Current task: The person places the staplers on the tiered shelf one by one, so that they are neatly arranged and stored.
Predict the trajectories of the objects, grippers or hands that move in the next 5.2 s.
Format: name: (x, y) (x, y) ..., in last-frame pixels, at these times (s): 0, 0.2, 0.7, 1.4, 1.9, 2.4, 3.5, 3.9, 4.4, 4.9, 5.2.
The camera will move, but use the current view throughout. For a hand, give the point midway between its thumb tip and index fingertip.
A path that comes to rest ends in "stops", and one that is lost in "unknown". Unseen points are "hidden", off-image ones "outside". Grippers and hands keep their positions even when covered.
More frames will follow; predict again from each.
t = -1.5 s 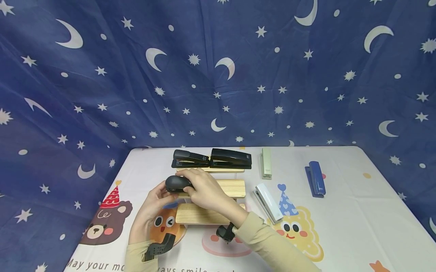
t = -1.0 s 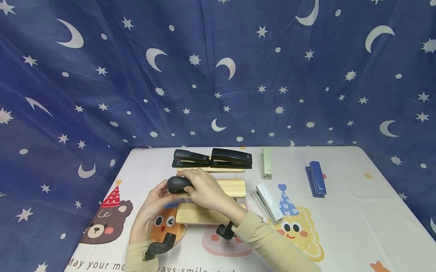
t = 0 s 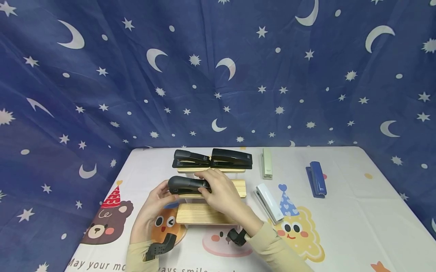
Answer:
right hand: (197, 181) (204, 182) (221, 185) (264, 176) (285, 172) (304, 173) (321, 177) (320, 178) stops

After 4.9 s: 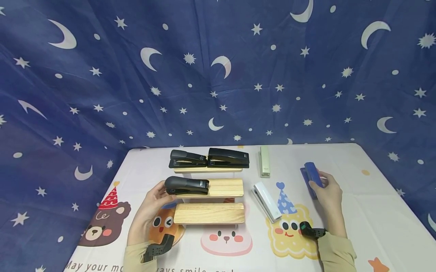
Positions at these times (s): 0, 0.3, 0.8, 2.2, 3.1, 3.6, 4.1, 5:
blue stapler: (311, 179) (310, 178) (308, 174) (288, 170) (269, 175) (249, 183) (234, 185) (230, 186)
right hand: (315, 177) (314, 176) (312, 171) (291, 167) (273, 173) (251, 182) (236, 183) (229, 185)

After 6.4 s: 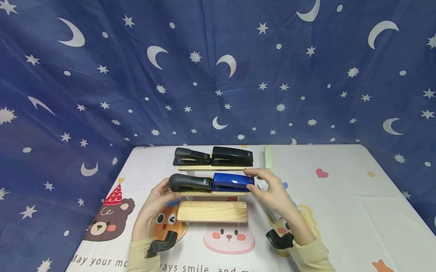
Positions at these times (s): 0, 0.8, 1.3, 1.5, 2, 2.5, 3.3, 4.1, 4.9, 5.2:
white stapler: (272, 212) (272, 212) (272, 212) (272, 212) (269, 201) (269, 201) (269, 201) (270, 205) (265, 211) (257, 211)
right hand: (246, 179) (264, 183) (268, 189) (268, 191) (266, 193) (267, 193) (270, 193) (273, 197) (267, 205) (260, 207)

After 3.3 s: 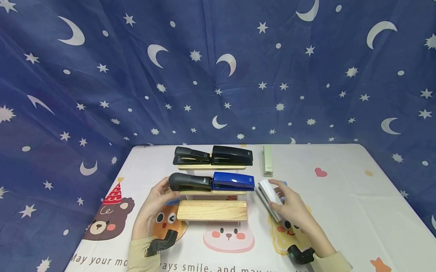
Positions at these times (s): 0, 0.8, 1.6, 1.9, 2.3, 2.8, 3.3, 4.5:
white stapler: (270, 199) (273, 203) (269, 209) (261, 209) (249, 208) (234, 208) (215, 209) (190, 210)
right hand: (269, 192) (273, 196) (267, 204) (259, 206) (247, 206) (232, 207) (214, 208) (188, 208)

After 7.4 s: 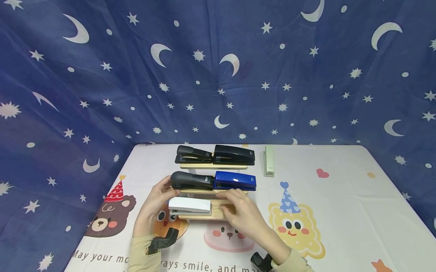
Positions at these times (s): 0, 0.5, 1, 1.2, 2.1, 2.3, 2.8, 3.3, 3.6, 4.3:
right hand: (218, 202) (240, 200) (262, 190) (265, 186) (269, 167) (271, 162) (271, 156) stops

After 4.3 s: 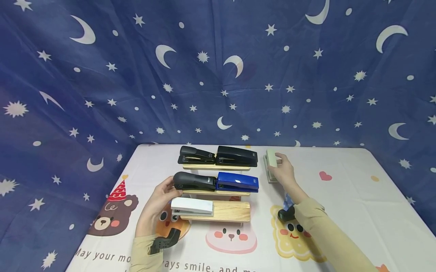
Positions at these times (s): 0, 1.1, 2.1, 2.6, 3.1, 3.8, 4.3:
pale green stapler: (270, 165) (276, 172) (282, 185) (280, 193) (267, 201) (252, 203) (245, 205)
right hand: (273, 159) (277, 167) (284, 178) (284, 187) (270, 196) (254, 201) (245, 203)

